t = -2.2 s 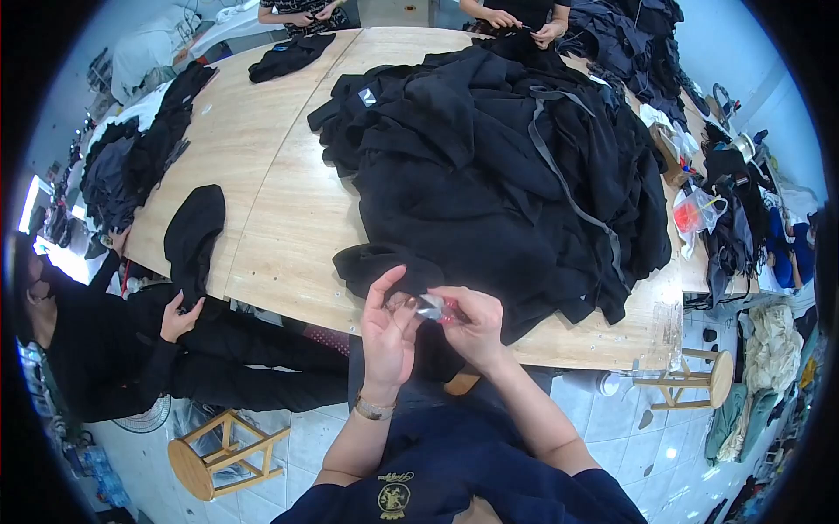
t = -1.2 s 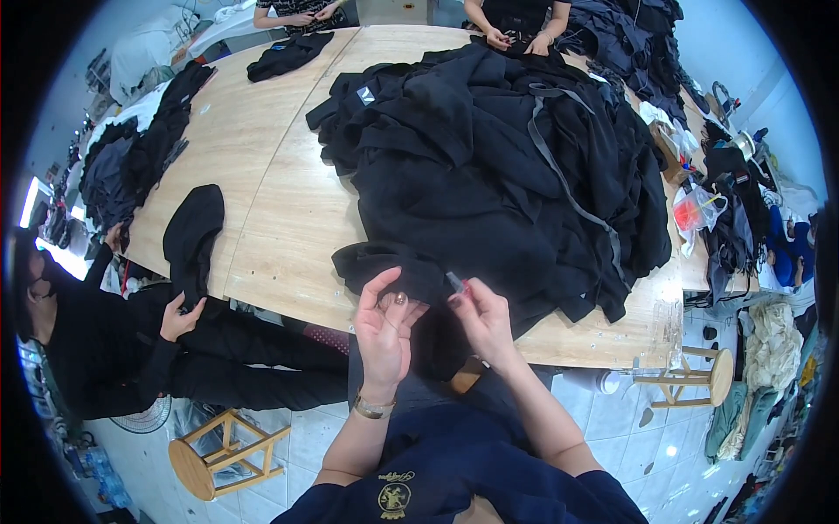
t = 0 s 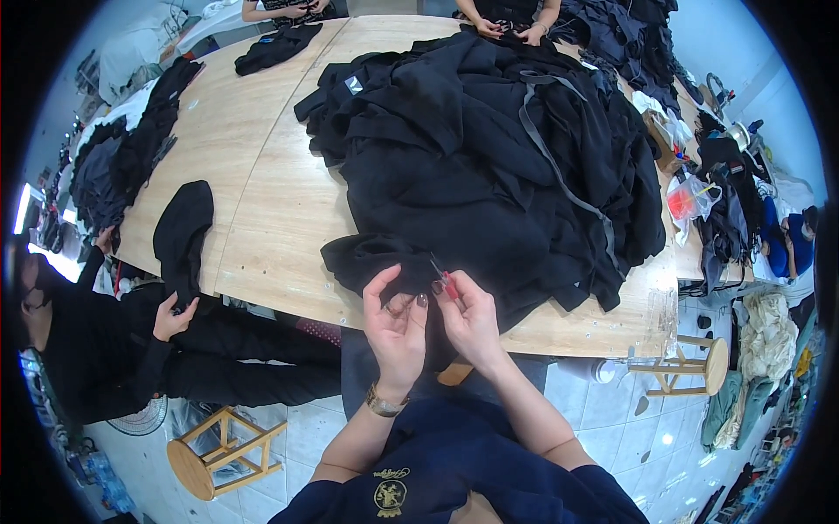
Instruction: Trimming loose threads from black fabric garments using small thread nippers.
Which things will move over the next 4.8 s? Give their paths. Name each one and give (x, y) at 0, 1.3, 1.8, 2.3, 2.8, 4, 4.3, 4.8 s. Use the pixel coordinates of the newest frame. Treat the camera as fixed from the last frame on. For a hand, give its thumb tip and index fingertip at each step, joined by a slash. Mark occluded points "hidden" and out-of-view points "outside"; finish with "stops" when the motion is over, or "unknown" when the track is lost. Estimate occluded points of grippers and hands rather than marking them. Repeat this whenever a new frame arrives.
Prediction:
red-handled thread nippers: (448, 283) (429, 296) (442, 283) (453, 277) (459, 275) (466, 272) (471, 277) (459, 273)
left hand: (421, 297)/(397, 267) (383, 285)/(385, 277) (383, 285)/(387, 279) (409, 298)/(385, 281) (407, 294)/(392, 282) (411, 294)/(394, 282) (407, 290)/(389, 278) (423, 298)/(394, 285)
right hand: (435, 286)/(443, 298) (414, 303)/(440, 304) (428, 287)/(446, 296) (426, 289)/(428, 291) (435, 289)/(430, 289) (442, 287)/(436, 290) (445, 287)/(445, 292) (439, 285)/(440, 286)

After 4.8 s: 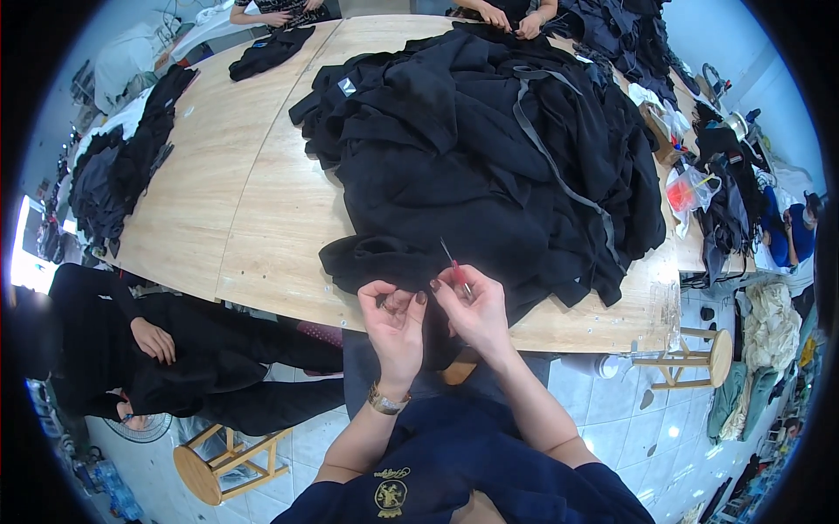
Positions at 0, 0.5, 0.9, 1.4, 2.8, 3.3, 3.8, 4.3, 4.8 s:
red-handled thread nippers: (458, 272) (457, 272) (446, 282) (459, 274) (472, 276) (448, 300) (448, 295) (449, 294) (461, 281)
left hand: (423, 298)/(393, 285) (422, 295)/(393, 286) (432, 299)/(400, 291) (410, 292)/(388, 279) (414, 296)/(389, 284) (401, 291)/(382, 277) (406, 294)/(384, 279) (394, 289)/(383, 281) (403, 292)/(390, 283)
right hand: (438, 284)/(439, 286) (441, 287)/(439, 286) (440, 288)/(447, 284) (444, 286)/(443, 287) (444, 284)/(447, 280) (436, 310)/(458, 307) (434, 304)/(454, 297) (435, 303)/(456, 294) (430, 293)/(444, 299)

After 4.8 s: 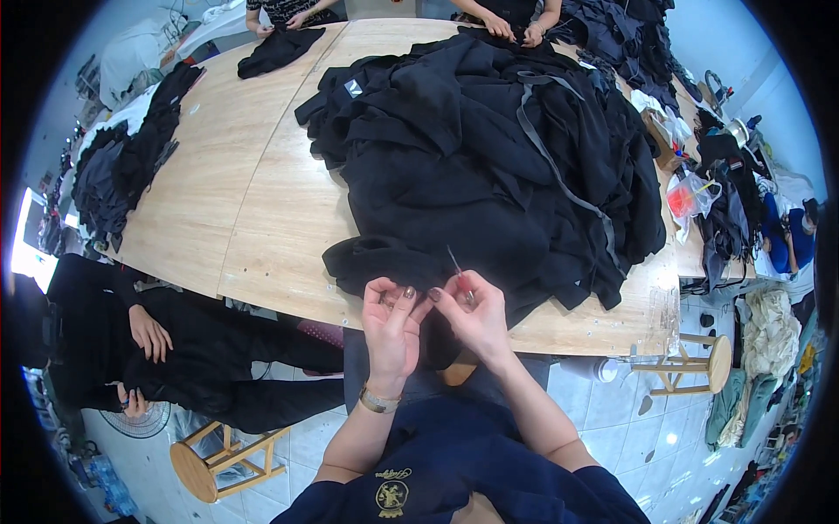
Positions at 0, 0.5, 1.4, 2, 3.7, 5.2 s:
red-handled thread nippers: (463, 280) (454, 283) (462, 279) (451, 297) (452, 296) (477, 254)
left hand: (406, 291)/(393, 281) (413, 296)/(394, 289) (420, 296)/(399, 288) (412, 293)/(395, 284) (401, 289)/(393, 280) (427, 295)/(388, 265)
right hand: (432, 292)/(446, 298) (439, 294)/(438, 295) (443, 296)/(439, 297) (432, 304)/(441, 309) (440, 303)/(455, 303) (453, 258)/(446, 277)

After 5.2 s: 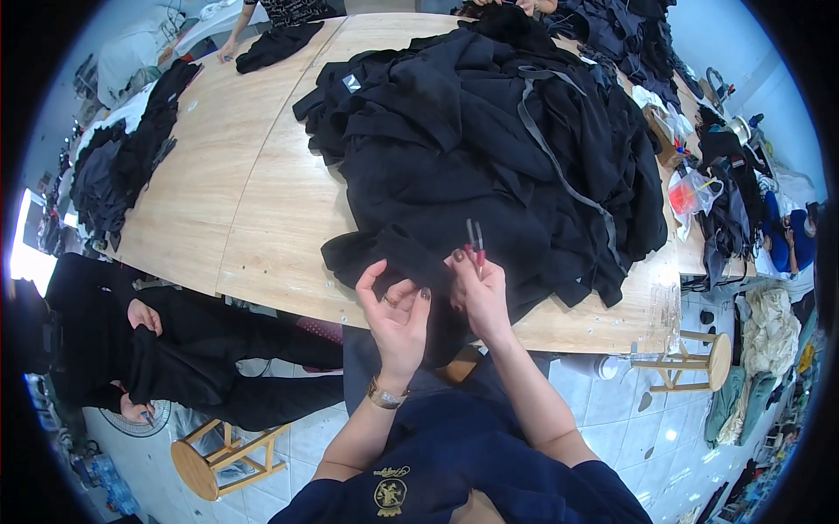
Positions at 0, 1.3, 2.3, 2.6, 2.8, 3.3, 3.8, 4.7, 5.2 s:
red-handled thread nippers: (476, 252) (461, 259) (464, 297) (453, 288) (446, 289) (439, 288) (447, 290) (489, 257) (485, 266)
black fabric garment: (422, 271) (419, 275) (414, 279) (413, 279) (411, 280) (409, 279) (413, 276) (429, 297) (430, 302)
left hand: (426, 294)/(385, 263) (412, 290)/(385, 260) (389, 282)/(377, 267) (388, 283)/(377, 267) (385, 283)/(378, 268) (388, 285)/(382, 271) (393, 283)/(380, 263) (409, 256)/(404, 285) (422, 277)/(419, 280)
right hand: (451, 256)/(444, 275) (440, 259)/(435, 267) (433, 292)/(445, 278) (430, 286)/(442, 279) (430, 294)/(447, 292) (423, 290)/(441, 288) (436, 294)/(447, 280) (469, 282)/(479, 270) (451, 285)/(470, 273)

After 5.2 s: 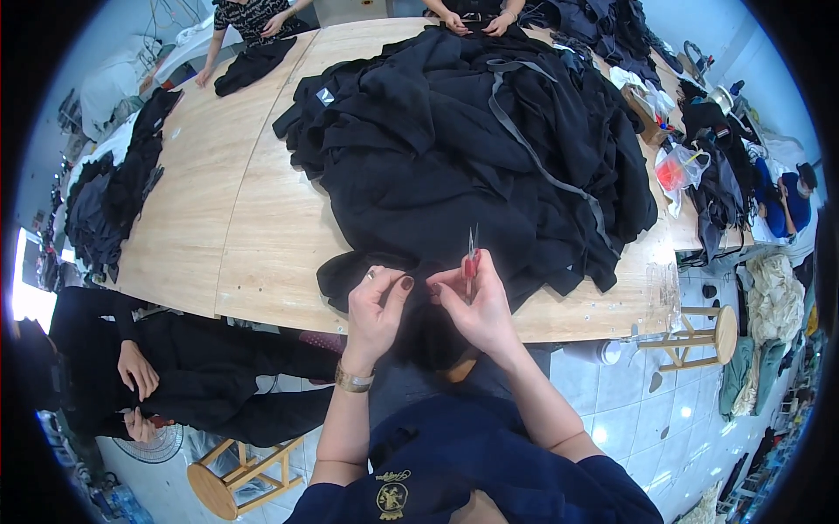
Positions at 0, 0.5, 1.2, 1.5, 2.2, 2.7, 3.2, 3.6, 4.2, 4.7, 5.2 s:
red-handled thread nippers: (471, 263) (473, 266) (469, 266) (469, 269) (466, 275) (486, 273) (452, 296) (452, 293) (455, 300) (460, 298) (447, 302)
black fabric garment: (419, 304) (427, 313) (427, 314) (432, 317) (434, 320) (427, 312) (418, 313) (418, 315) (422, 318) (420, 311) (415, 313)
left hand: (409, 281)/(406, 283) (423, 289)/(421, 291) (423, 290)/(417, 284) (426, 291)/(420, 283) (428, 290)/(423, 285) (409, 279)/(408, 280) (402, 278)/(403, 290) (407, 282)/(406, 291) (413, 282)/(410, 288) (398, 277)/(400, 286) (399, 277)/(401, 294)
right hand: (438, 285)/(456, 272) (441, 289)/(457, 275) (445, 284)/(462, 273) (446, 285)/(463, 274) (445, 289)/(460, 279) (448, 283)/(464, 276) (439, 305)/(461, 298) (442, 305)/(460, 295) (430, 302)/(442, 293) (443, 304)/(457, 301) (435, 313)/(460, 305)

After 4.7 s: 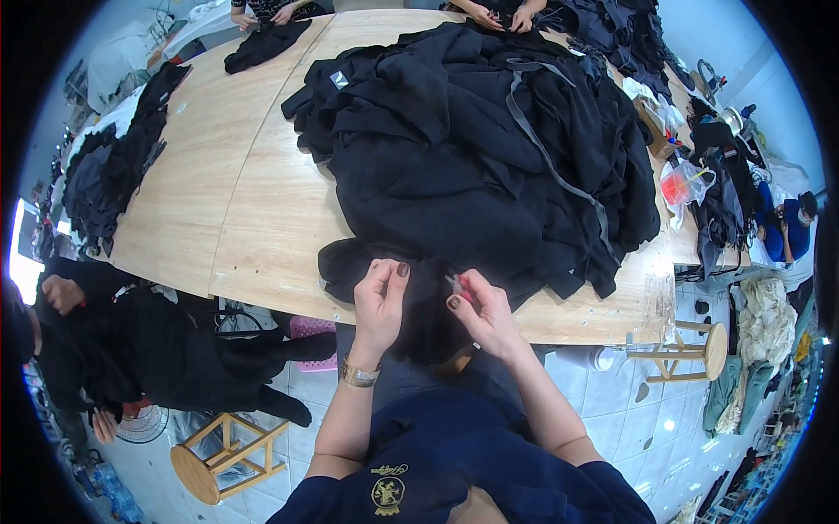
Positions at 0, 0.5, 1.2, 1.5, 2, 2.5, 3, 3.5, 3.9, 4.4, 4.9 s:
red-handled thread nippers: (464, 293) (451, 296) (465, 278) (466, 282) (459, 287) (473, 291) (453, 301) (454, 302) (472, 281) (472, 271) (463, 279)
black fabric garment: (423, 304) (418, 305) (430, 313) (435, 314) (435, 317) (429, 303) (421, 308) (422, 309) (433, 306) (438, 312) (439, 319)
left hand: (404, 267)/(404, 277) (405, 268)/(405, 284) (418, 277)/(413, 280) (424, 279)/(417, 280) (428, 280)/(421, 279) (406, 265)/(405, 276) (410, 268)/(410, 281) (411, 268)/(411, 280) (418, 270)/(415, 276) (430, 278)/(424, 280) (437, 280)/(430, 278)
right hand: (447, 298)/(461, 296) (438, 306)/(464, 301) (433, 294)/(446, 300) (446, 295)/(444, 296) (447, 299)/(446, 292) (457, 298)/(467, 298) (440, 310)/(464, 305) (442, 313)/(466, 305) (452, 292)/(461, 289) (448, 290)/(448, 289) (449, 289)/(455, 292)

